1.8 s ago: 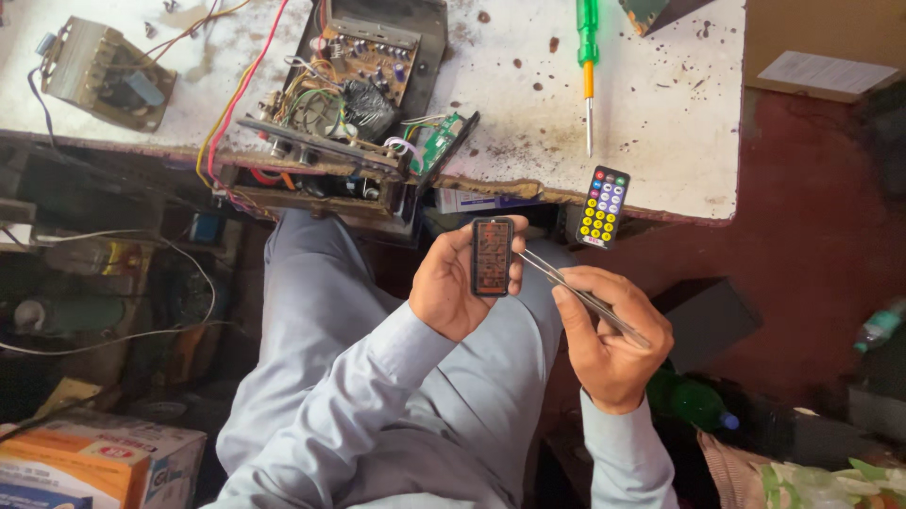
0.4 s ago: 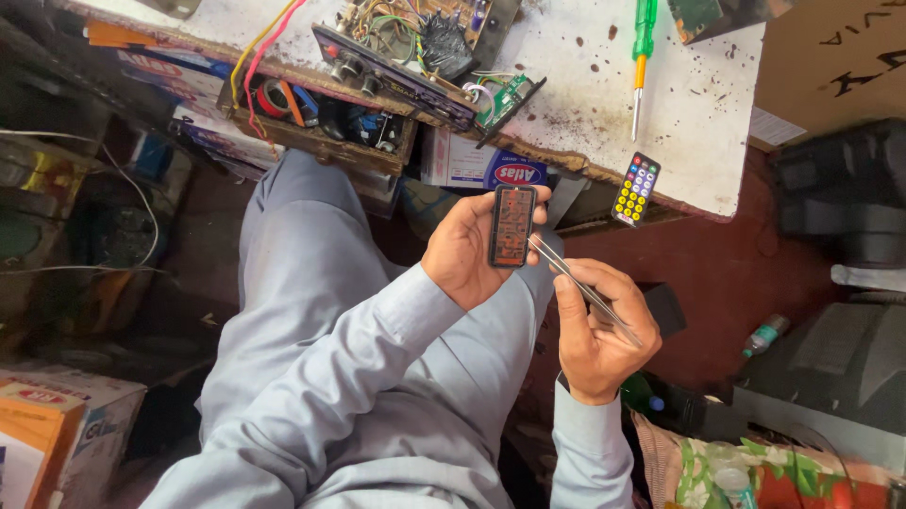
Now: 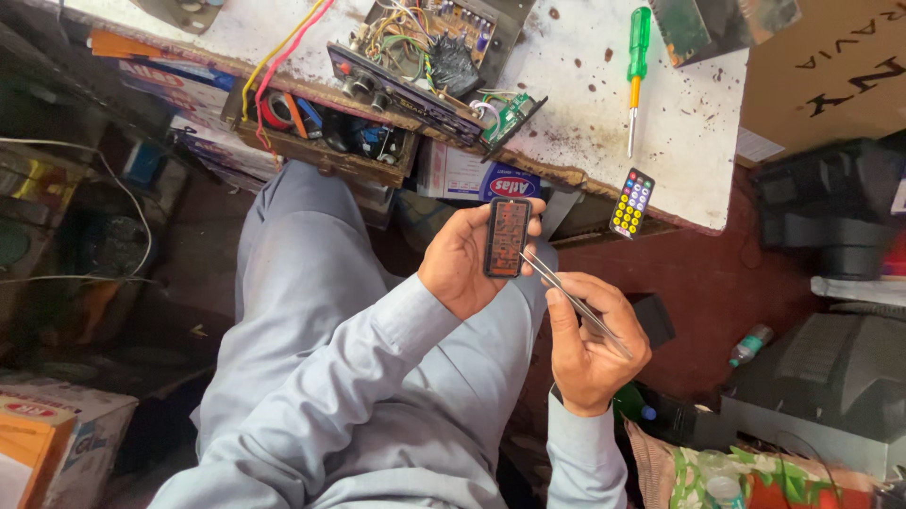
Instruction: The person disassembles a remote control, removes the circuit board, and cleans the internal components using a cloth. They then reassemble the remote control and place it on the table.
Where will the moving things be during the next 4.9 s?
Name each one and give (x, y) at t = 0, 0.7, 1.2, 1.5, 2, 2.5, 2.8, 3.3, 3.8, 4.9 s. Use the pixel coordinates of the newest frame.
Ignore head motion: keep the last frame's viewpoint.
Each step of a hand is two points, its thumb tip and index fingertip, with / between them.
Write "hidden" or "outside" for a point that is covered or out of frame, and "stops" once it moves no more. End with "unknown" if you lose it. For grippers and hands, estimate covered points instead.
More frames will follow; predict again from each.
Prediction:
black remote control casing: (505, 238) (501, 238) (501, 242) (501, 246) (503, 249) (498, 251) (499, 251) (502, 258) (509, 261) (518, 271)
small green and copper circuit board: (507, 238) (501, 238) (502, 242) (503, 246) (503, 249) (500, 251) (500, 251) (502, 258) (510, 261) (519, 270)
metal tweezers: (578, 304) (620, 299) (597, 307) (574, 323) (546, 328) (527, 341) (525, 342) (513, 349) (538, 351) (526, 356)
left hand: (488, 205)/(538, 205) (485, 206)/(530, 202) (482, 210)/(529, 207) (476, 204)/(531, 211) (479, 209)/(529, 218) (477, 211)/(525, 218) (477, 213)/(524, 221) (479, 223)/(524, 231) (486, 223)/(533, 235) (502, 233)/(543, 251)
right hand: (555, 291)/(570, 280) (623, 292)/(614, 275) (594, 305)/(586, 293) (544, 312)/(559, 303) (520, 307)/(533, 297) (510, 313)/(515, 304) (508, 313)/(514, 305) (504, 318)/(507, 312) (519, 324)/(527, 316) (509, 326)/(515, 322)

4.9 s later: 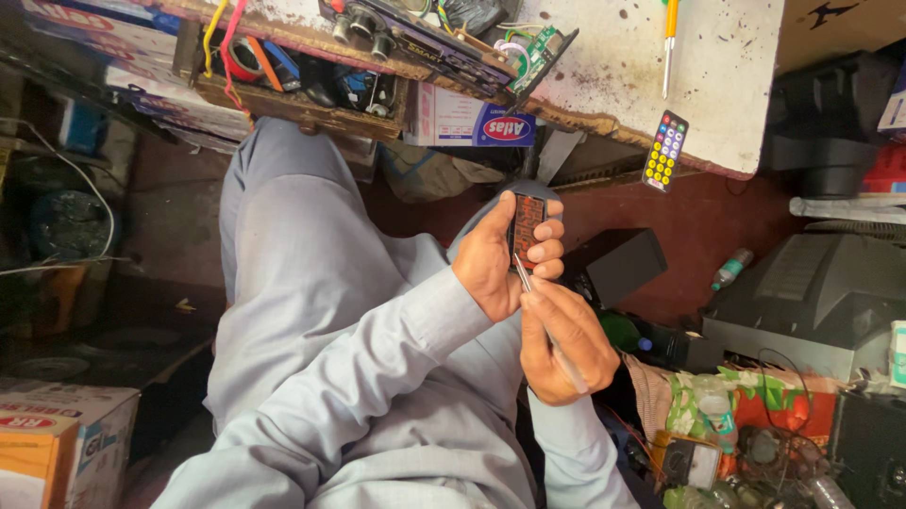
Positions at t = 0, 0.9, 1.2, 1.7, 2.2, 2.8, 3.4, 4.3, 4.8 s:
black remote control casing: (527, 230) (524, 226) (522, 229) (520, 230) (520, 234) (520, 242) (511, 232) (508, 238) (497, 246)
metal tweezers: (551, 325) (597, 323) (595, 325) (610, 323) (558, 337) (554, 337) (634, 321) (551, 316) (515, 311)
left hand: (506, 189)/(553, 207) (496, 181)/(560, 191) (496, 182)/(561, 193) (496, 184)/(549, 174) (495, 188)/(552, 184) (502, 202)/(539, 207) (490, 189)/(510, 197) (505, 207)/(507, 197) (499, 226)/(500, 207)
right hand: (528, 295)/(537, 291) (561, 297)/(579, 293) (562, 292)/(582, 290) (568, 299)/(584, 287) (533, 302)/(546, 300) (538, 300)/(545, 299) (601, 298)/(611, 285) (530, 290)/(546, 271) (501, 287)/(521, 265)

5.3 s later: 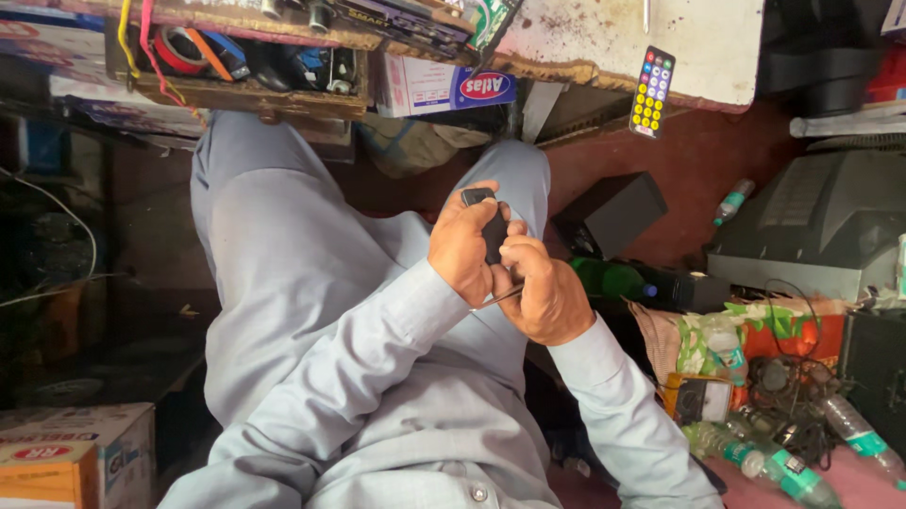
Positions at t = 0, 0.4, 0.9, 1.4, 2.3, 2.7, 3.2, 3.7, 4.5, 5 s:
black remote control casing: (490, 226) (489, 217) (511, 262) (457, 304) (463, 309) (464, 310) (466, 310) (466, 312) (464, 318) (458, 316)
metal tweezers: (501, 296) (541, 280) (590, 262) (571, 292) (536, 317) (536, 316) (538, 314) (536, 310) (529, 300) (525, 325)
left hand: (490, 203)/(490, 185) (486, 188)/(487, 169) (491, 251)/(487, 236) (470, 302)/(472, 281) (469, 293)/(473, 301) (469, 293)/(472, 303) (472, 293)/(473, 305) (472, 295)/(473, 308) (471, 302)/(470, 315) (465, 295)/(466, 310)
right hand: (494, 263)/(514, 245) (519, 264)/(538, 234) (536, 278)/(539, 249) (586, 272)/(546, 271) (505, 316)/(505, 305) (514, 312)/(506, 301) (514, 307)/(517, 304) (512, 306)/(514, 303) (505, 305)/(511, 305) (499, 314)/(504, 314)

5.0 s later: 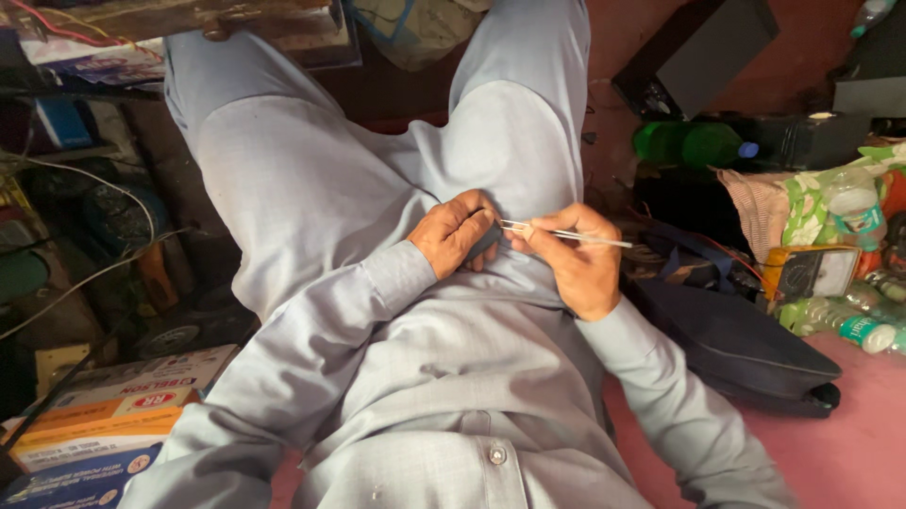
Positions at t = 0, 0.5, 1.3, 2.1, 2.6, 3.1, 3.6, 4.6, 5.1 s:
black remote control casing: (486, 238) (490, 236) (494, 234) (498, 232) (496, 235) (491, 231) (548, 153) (482, 65) (450, 69)
small green and copper circuit board: hidden hidden hidden hidden hidden hidden hidden (485, 65) (452, 69)
metal tweezers: (565, 235) (567, 232) (560, 252) (541, 265) (613, 208) (568, 192) outside (609, 88) (594, 179)
small black battery tray: hidden hidden hidden hidden hidden (504, 216) outside outside outside
left hand: (488, 212)/(494, 229) (490, 215)/(493, 228) (495, 212)/(492, 224) (498, 207)/(496, 217) (503, 209)/(502, 227) (493, 223)/(496, 212) (548, 171)/(559, 149) (397, 3)/outside (373, 1)/outside
right hand: (532, 227)/(538, 226) (534, 227)/(540, 227) (527, 238)/(534, 234) (518, 234)/(529, 234) (580, 217)/(566, 211) (520, 214)/(522, 211) outside (561, 96)/(546, 89) (556, 167)/(541, 163)

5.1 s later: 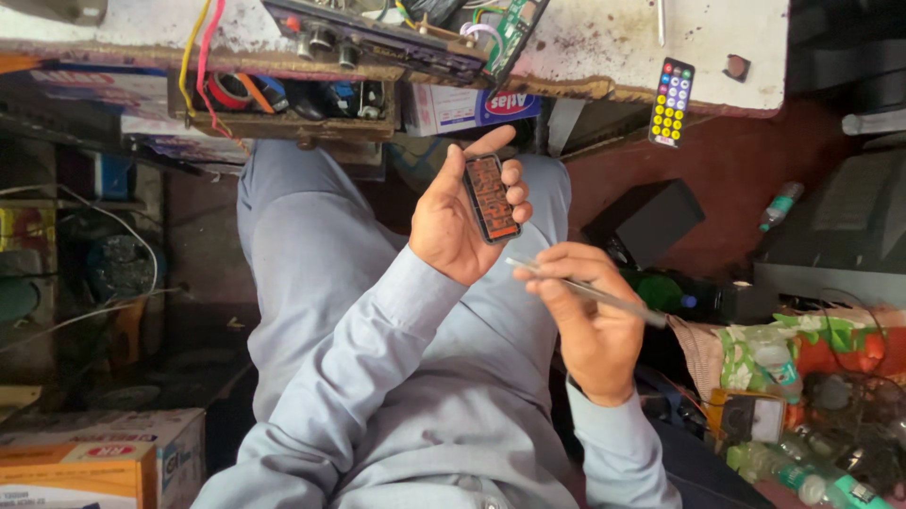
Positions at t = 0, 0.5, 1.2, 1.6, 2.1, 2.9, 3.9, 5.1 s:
black remote control casing: (490, 197) (498, 204) (481, 216) (477, 221) (475, 225) (478, 231) (503, 233) (514, 257)
small green and copper circuit board: (491, 197) (500, 204) (481, 216) (479, 219) (475, 222) (479, 231) (518, 224) (556, 248)
metal tweezers: (586, 291) (546, 304) (517, 306) (516, 288) (511, 314) (576, 295) (563, 290) (604, 297)
left hand: (448, 145)/(506, 131) (454, 153)/(511, 147) (446, 174)/(487, 177) (443, 177)/(481, 182) (447, 185)/(478, 190) (441, 184)/(475, 187) (468, 188)/(515, 176) (536, 234)/(542, 222)
right hand: (560, 278)/(549, 273) (527, 269)/(526, 265) (500, 281)/(499, 281) (505, 269)/(501, 262) (502, 276)/(496, 266) (546, 277)/(553, 268) (537, 264)/(547, 246) (583, 273)/(558, 266)

